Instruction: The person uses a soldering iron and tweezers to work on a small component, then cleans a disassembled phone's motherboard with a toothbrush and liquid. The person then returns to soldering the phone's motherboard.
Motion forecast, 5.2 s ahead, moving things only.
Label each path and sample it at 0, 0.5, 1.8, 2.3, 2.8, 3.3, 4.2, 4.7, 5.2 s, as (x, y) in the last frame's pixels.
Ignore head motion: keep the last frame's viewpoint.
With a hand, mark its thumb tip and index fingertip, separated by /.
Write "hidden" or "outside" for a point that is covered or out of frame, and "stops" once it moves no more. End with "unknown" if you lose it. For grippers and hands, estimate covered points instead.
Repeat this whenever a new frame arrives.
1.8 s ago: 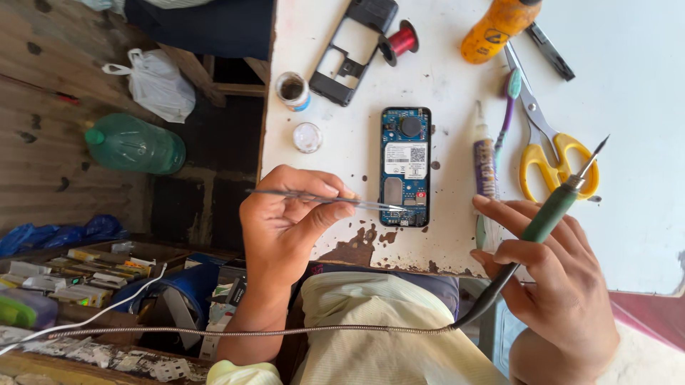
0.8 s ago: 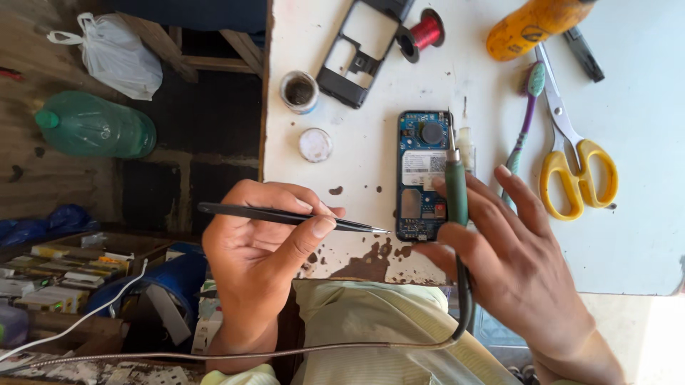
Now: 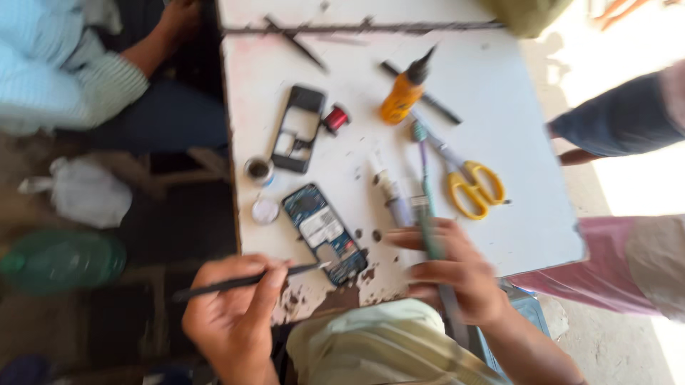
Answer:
black tweezers: (253, 280) (285, 276) (298, 266) (302, 267) (300, 269) (302, 268) (302, 269) (302, 269) hidden
green-handled soldering iron: (430, 237) (439, 266) (452, 318) (450, 323) stops
left hand: (282, 270)/(260, 264) (312, 274)/(292, 261) (325, 271)/(311, 263) (329, 270)/(316, 261) (328, 270)/(317, 260) (333, 268)/(317, 263) stops
right hand: (408, 298)/(417, 269) (456, 304)/(447, 275) (430, 323)/(447, 317) (434, 324)/(452, 326) (430, 318)/(460, 319) (432, 315)/(462, 320) (432, 314)/(463, 318) (433, 312)/(458, 319) (429, 317)/(461, 318)

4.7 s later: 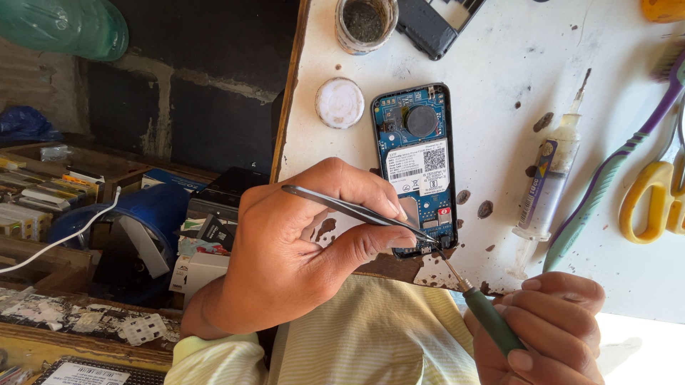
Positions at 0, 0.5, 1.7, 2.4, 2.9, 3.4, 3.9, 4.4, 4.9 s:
right hand: (475, 292)/(513, 332) (469, 298)/(524, 341) (468, 300)/(521, 339) (470, 297)/(523, 341) (470, 294)/(521, 335) (472, 295)/(524, 337) (467, 292)/(520, 334) (470, 292)/(520, 335) (470, 296)/(523, 340)

